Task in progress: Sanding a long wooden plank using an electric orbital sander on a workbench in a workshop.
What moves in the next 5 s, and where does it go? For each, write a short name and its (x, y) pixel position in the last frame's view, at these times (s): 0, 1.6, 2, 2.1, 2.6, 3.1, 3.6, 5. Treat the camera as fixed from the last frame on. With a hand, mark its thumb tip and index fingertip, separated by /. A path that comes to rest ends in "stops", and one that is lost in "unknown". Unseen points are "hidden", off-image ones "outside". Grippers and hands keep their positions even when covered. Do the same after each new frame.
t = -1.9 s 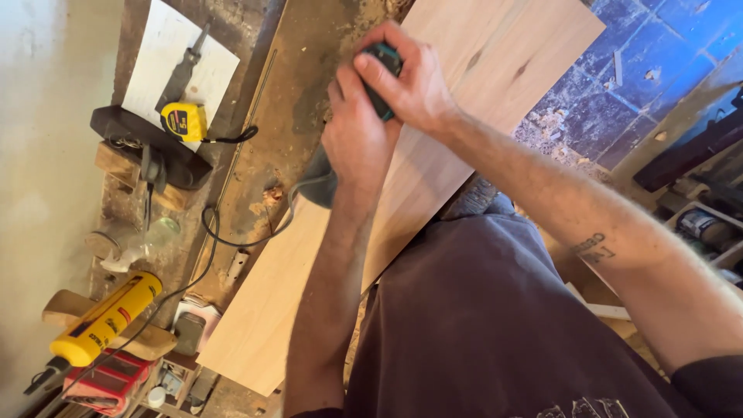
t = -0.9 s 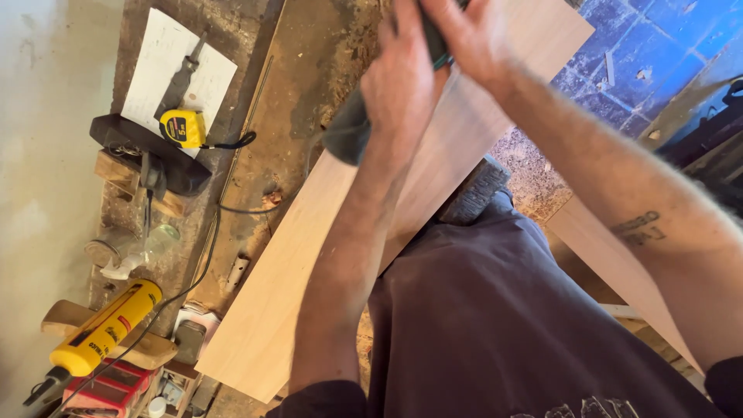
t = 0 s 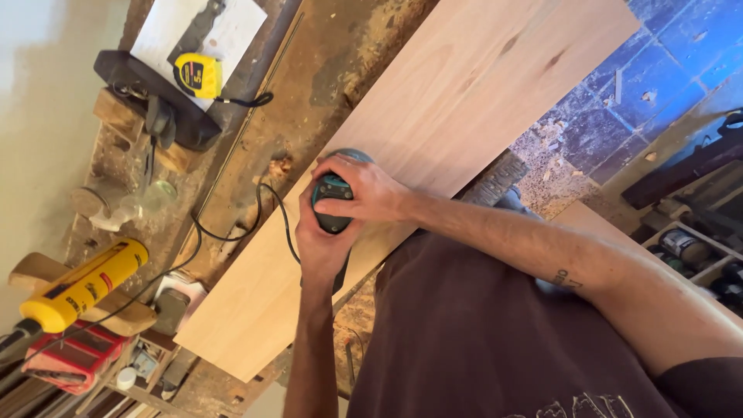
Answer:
teal and black orbital sander: (333, 202) hidden outside (481, 3) (371, 143) (395, 180) (478, 108) (465, 58)

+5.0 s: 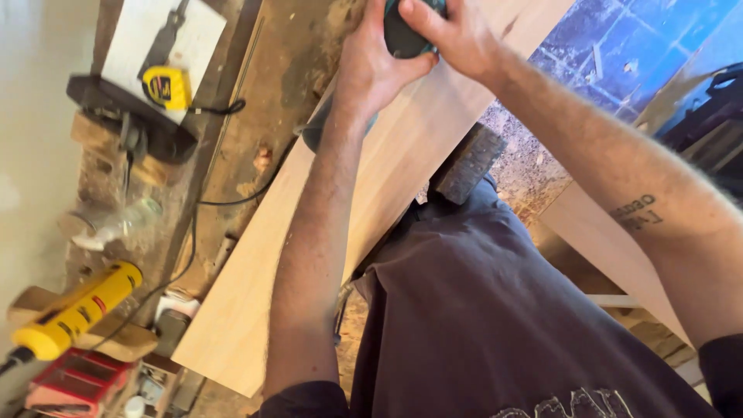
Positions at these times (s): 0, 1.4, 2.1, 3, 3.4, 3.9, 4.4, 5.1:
teal and black orbital sander: (407, 30) (342, 193) (430, 4) (362, 57) (329, 82) (257, 205) (265, 168) outside
left hand: (435, 58)/(402, 1) (379, 211)/(333, 161) (462, 33)/outside unknown

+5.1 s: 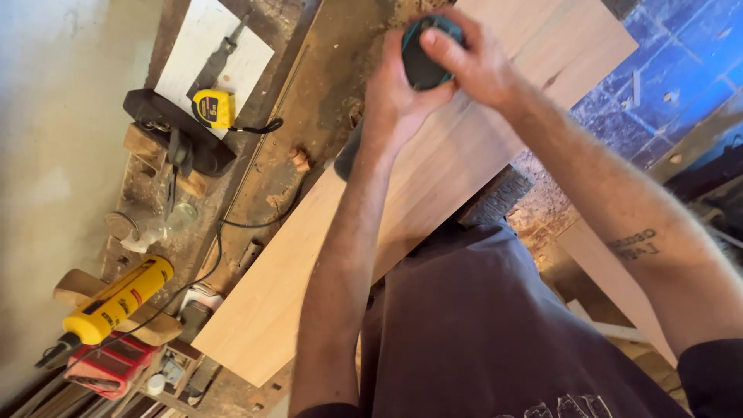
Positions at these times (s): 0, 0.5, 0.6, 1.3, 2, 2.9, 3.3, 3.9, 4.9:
teal and black orbital sander: (428, 56) (425, 74) (424, 78) (419, 101) (376, 212) (505, 40) (494, 44) (476, 50) (324, 312)

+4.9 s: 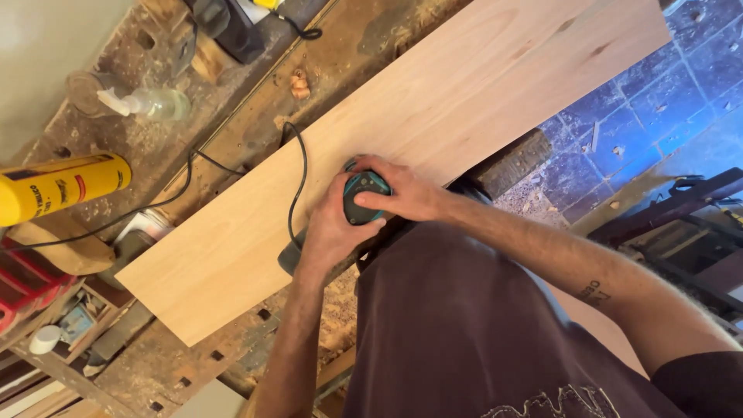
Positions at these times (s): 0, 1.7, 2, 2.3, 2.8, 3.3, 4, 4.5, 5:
teal and black orbital sander: (365, 199) hidden outside (590, 34) (456, 163) (410, 204) (580, 85) (686, 6) (624, 49)

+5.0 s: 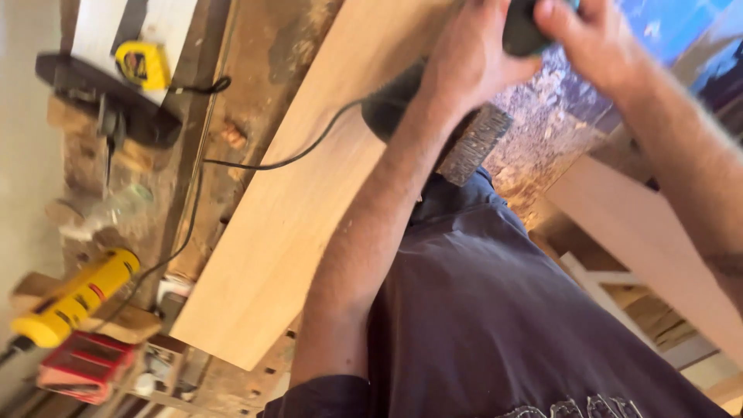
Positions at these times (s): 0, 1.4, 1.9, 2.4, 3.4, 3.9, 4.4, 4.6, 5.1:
teal and black orbital sander: (525, 28) (239, 392) (265, 347) (322, 259) hidden (366, 115) (256, 268) (240, 304) (199, 359)
left hand: (538, 63)/outside (259, 408)/(234, 373) (287, 362)/(259, 327) (344, 278)/(314, 228) unknown

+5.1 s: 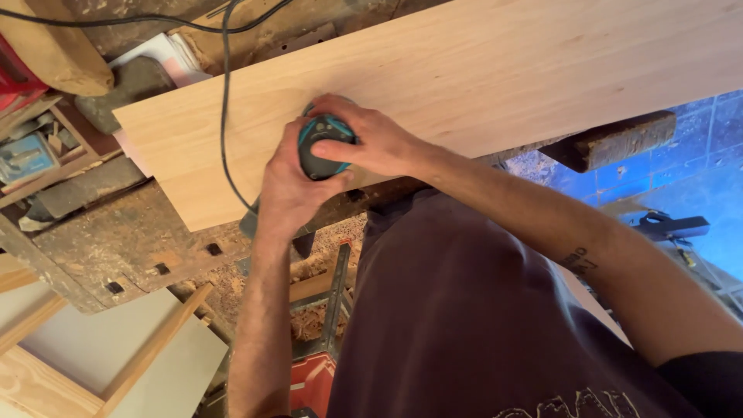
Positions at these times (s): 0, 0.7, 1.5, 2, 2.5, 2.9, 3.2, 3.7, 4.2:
teal and black orbital sander: (324, 147) (502, 92) outside outside outside (621, 4) (464, 71) (466, 63) (622, 15)
left hand: (359, 176)/(323, 122) (523, 127)/(494, 60) outside outside outside (616, 46)/outside (472, 107)/(464, 22) (469, 93)/(461, 14) (604, 56)/outside
right hand: (313, 148)/(310, 112) (501, 90)/(491, 51) outside unknown

